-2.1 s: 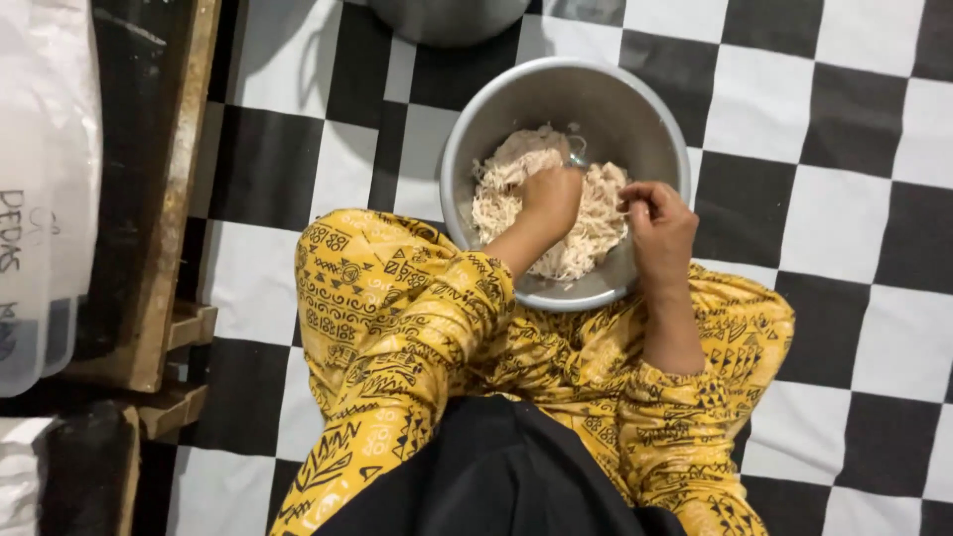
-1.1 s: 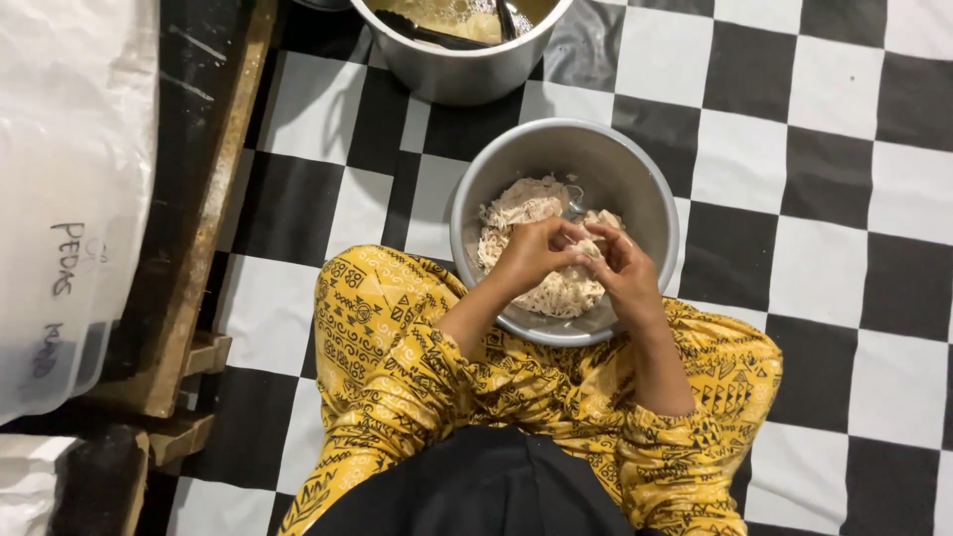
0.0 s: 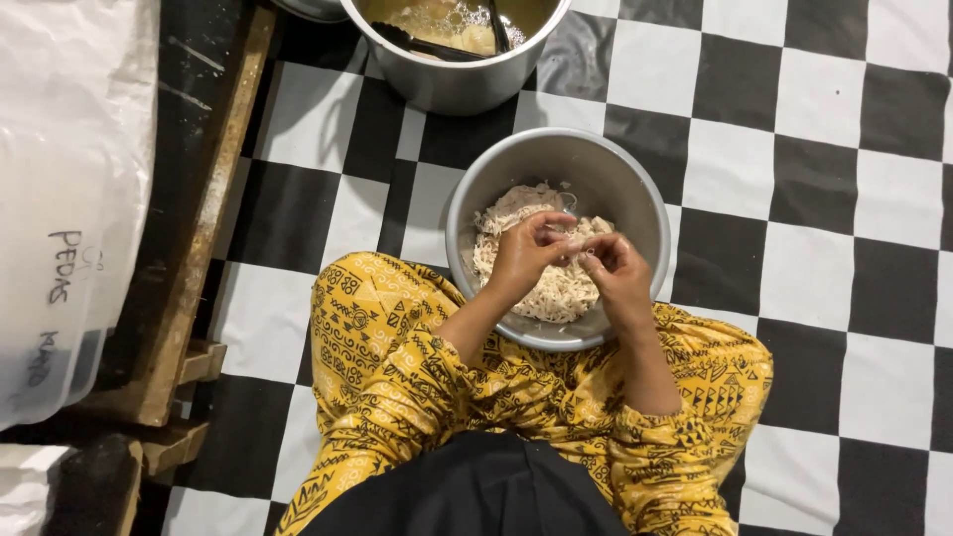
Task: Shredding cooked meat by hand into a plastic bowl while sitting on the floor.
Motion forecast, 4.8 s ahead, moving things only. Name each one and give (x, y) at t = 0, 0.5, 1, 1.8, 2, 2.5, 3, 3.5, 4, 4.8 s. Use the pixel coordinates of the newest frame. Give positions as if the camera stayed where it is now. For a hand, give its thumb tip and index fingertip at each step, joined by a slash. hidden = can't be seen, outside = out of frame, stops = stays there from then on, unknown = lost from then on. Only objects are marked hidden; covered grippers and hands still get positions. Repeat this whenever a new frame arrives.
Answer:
piece of cooked chicken: (575, 247) (609, 248) (606, 247) (598, 245) (593, 245) (586, 250) (586, 248) (609, 243) hidden hidden
piece of cooked chicken: hidden hidden hidden hidden hidden hidden hidden hidden (568, 240) (586, 255)
left hand: (576, 245)/(571, 217) (576, 251)/(566, 206) (575, 247)/(562, 200) (577, 253)/(568, 209) (573, 248)/(557, 196) (576, 253)/(563, 200) (579, 255)/(568, 207) (562, 232)/(551, 189) (557, 253)/(558, 235) (566, 260)/(569, 250)
right hand: (581, 263)/(588, 249) (611, 251)/(601, 238) (610, 248)/(601, 235) (597, 254)/(599, 229) (590, 256)/(593, 245) (577, 261)/(587, 247) (591, 254)/(595, 239) (605, 246)/(609, 227) (596, 257)/(593, 243) (574, 268)/(586, 240)

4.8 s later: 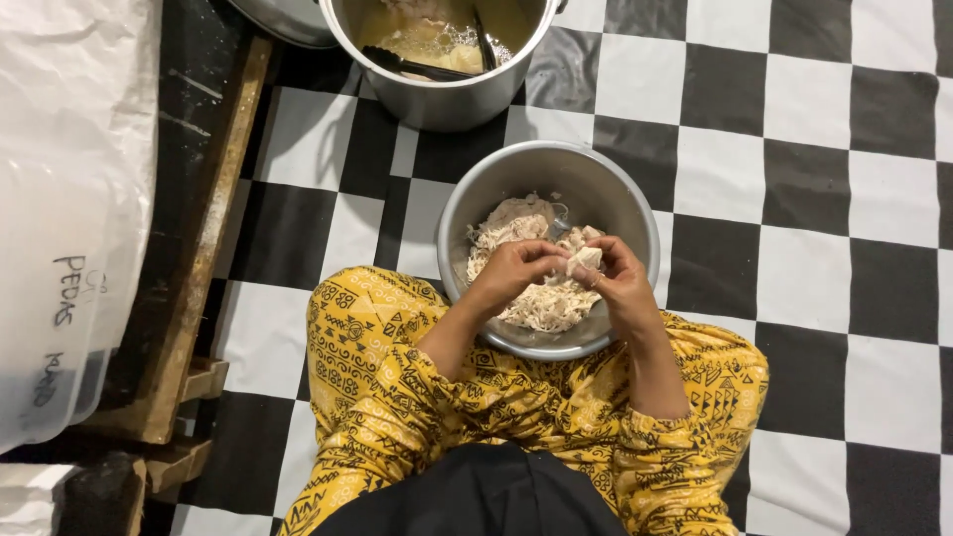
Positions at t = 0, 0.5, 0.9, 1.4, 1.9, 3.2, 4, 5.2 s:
piece of cooked chicken: (584, 261) (596, 262) (578, 262) (581, 259) (583, 261) (556, 272) hidden hidden
left hand: (564, 266)/(567, 256) (566, 261)/(567, 252) (574, 275)/(573, 257) (567, 260)/(569, 250) (575, 266)/(573, 254) (549, 285)/(546, 282) (544, 293)/(545, 290) (540, 265)/(541, 267)
right hand: (573, 274)/(584, 246) (579, 282)/(588, 251) (578, 273)/(593, 240) (583, 264)/(587, 251) (576, 270)/(583, 256) (557, 280)/(556, 261) (582, 272)/(583, 262) (610, 265)/(603, 248)

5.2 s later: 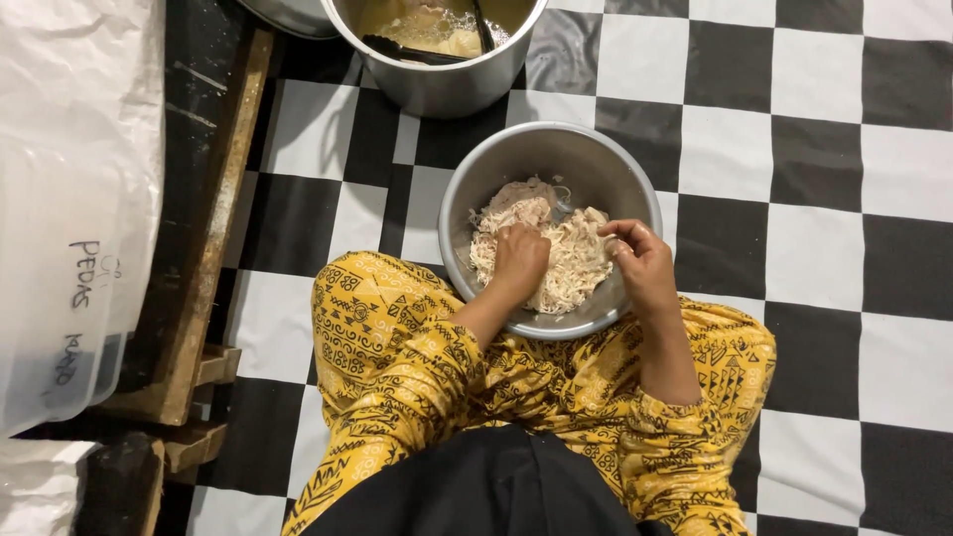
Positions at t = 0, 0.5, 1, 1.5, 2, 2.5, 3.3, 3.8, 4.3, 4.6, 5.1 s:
piece of cooked chicken: hidden (582, 247) (570, 241) (598, 240) (593, 243) (607, 239) hidden hidden hidden hidden hidden
piece of cooked chicken: hidden hidden hidden hidden hidden hidden (570, 247) (542, 253) (574, 235) (568, 254) (566, 249)
left hand: (541, 253)/(543, 255) (563, 248)/(560, 241) (571, 257)/(572, 222) (571, 252)/(569, 205) (570, 252)/(564, 202) (561, 240)/(559, 199) (558, 255)/(555, 234) (536, 250)/(535, 233) (536, 249)/(542, 234) (558, 262)/(558, 254) (557, 257)/(556, 251)
right hand: (607, 250)/(600, 233) (576, 256)/(588, 220) (576, 255)/(584, 231) (599, 243)/(607, 216) (592, 246)/(593, 231) (601, 248)/(601, 227) (567, 261)/(565, 233) (552, 264)/(555, 246) (574, 248)/(589, 219) (560, 261)/(578, 229) (569, 256)/(575, 241)

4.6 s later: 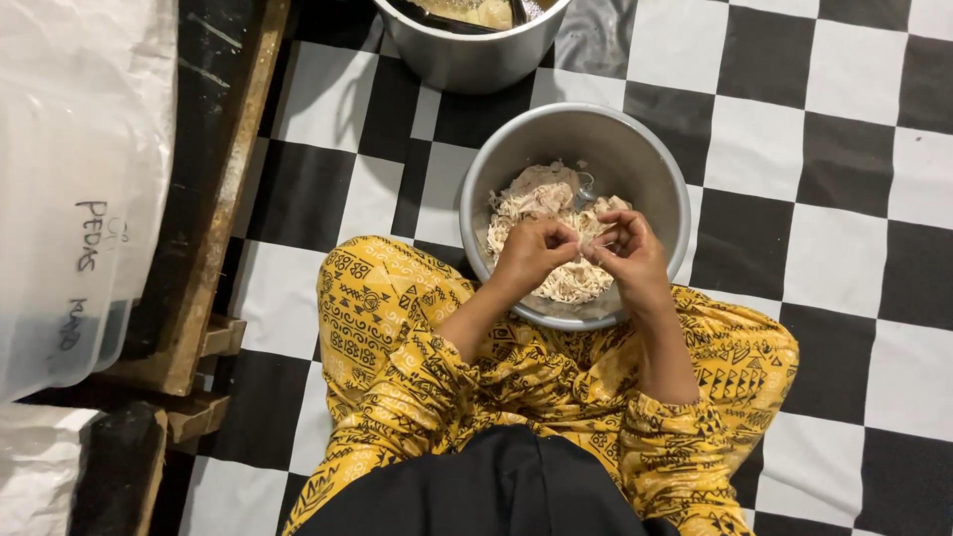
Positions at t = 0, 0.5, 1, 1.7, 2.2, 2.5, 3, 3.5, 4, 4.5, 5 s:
piece of cooked chicken: (591, 244) (589, 239) (619, 232) (613, 237) (598, 232) (614, 230) (638, 229) hidden hidden hidden hidden
left hand: (579, 252)/(579, 244) (580, 247)/(578, 241) (572, 233)/(573, 225) (570, 237)/(552, 183) (572, 236)/(554, 183) (570, 233)/(547, 179) (570, 252)/(572, 244) (581, 247)/(579, 238) (561, 254)/(566, 236) (574, 232)/(562, 205) (581, 238)/(576, 203)
right hand: (583, 251)/(604, 220) (591, 247)/(598, 231) (611, 236)/(615, 216) (611, 242)/(607, 228) (589, 246)/(596, 232) (603, 236)/(604, 225) (632, 224)/(631, 212) (599, 247)/(598, 231) (616, 249)/(611, 236) (628, 246)/(626, 221) (604, 250)/(605, 227)

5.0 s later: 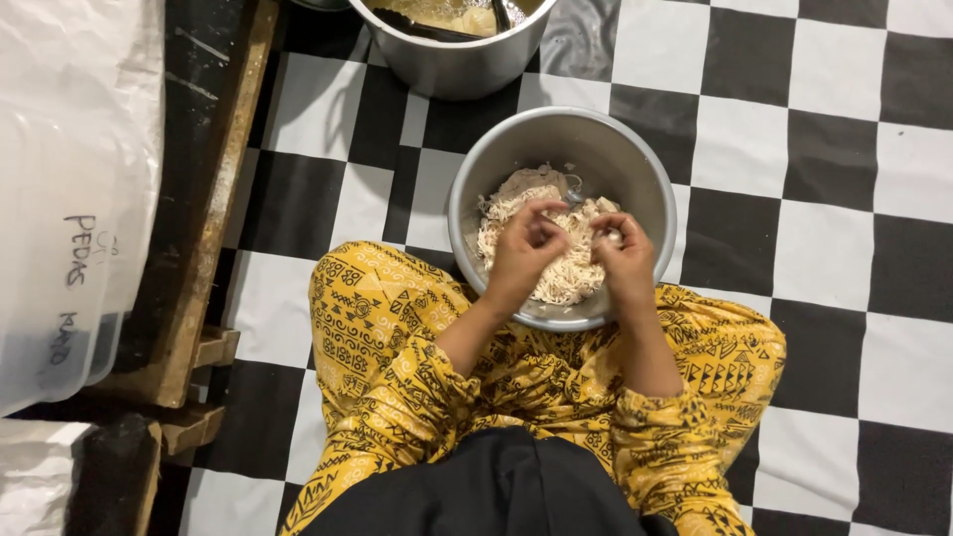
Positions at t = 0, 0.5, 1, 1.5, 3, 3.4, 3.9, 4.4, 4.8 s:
piece of cooked chicken: (608, 238) (581, 240) (578, 239) (589, 248) (591, 242) (585, 243) (610, 242) stops
left hand: (570, 238)/(565, 204) (572, 247)/(570, 239) (571, 243)/(572, 217) (558, 244)/(563, 230) (581, 255)/(573, 238) (584, 258)/(575, 245) (572, 247)/(571, 241) stops
right hand: (594, 250)/(594, 227) (587, 248)/(595, 214) (580, 251)/(589, 235) (604, 241)/(595, 220) (595, 246)/(601, 221) (593, 252)/(606, 219) (614, 247)/(611, 220) stops

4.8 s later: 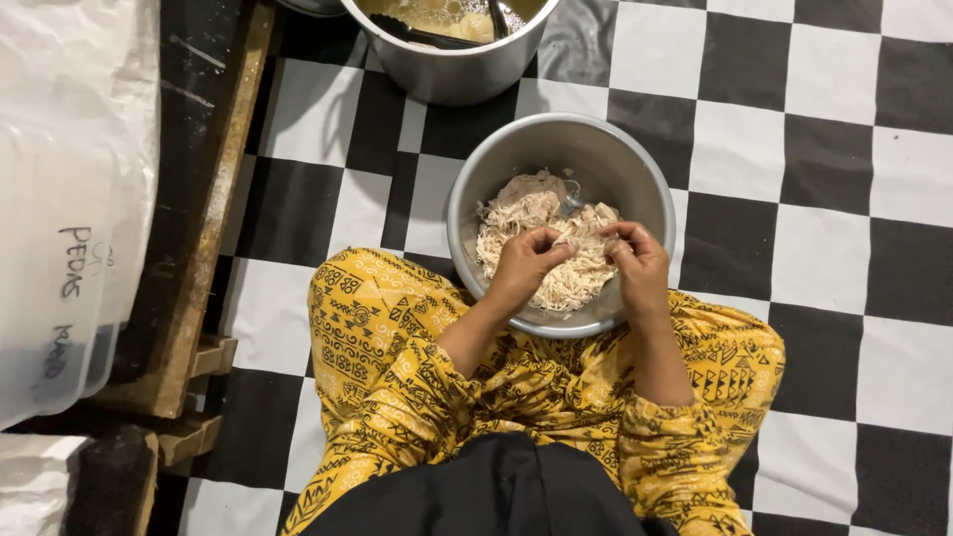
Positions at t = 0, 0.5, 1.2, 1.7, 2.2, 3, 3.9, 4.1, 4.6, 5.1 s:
piece of cooked chicken: hidden hidden hidden (561, 239) (561, 231) (577, 241) (562, 232) (577, 241) (571, 240) (581, 247)
left hand: (569, 254)/(569, 246) (570, 255)/(564, 225) (536, 273)/(536, 264) (571, 250)/(555, 218) (574, 254)/(565, 217) (580, 254)/(570, 227) (571, 248)/(560, 214) (581, 259)/(568, 221) (571, 256)/(564, 220) (575, 259)/(574, 229)
right hand: (608, 245)/(602, 233) (600, 253)/(605, 233) (594, 262)/(581, 247) (602, 253)/(601, 244) (600, 250)/(606, 228) (582, 262)/(593, 247) (608, 248)/(603, 234) (585, 260)/(593, 235) (578, 260)/(586, 247) (590, 258)/(592, 239)

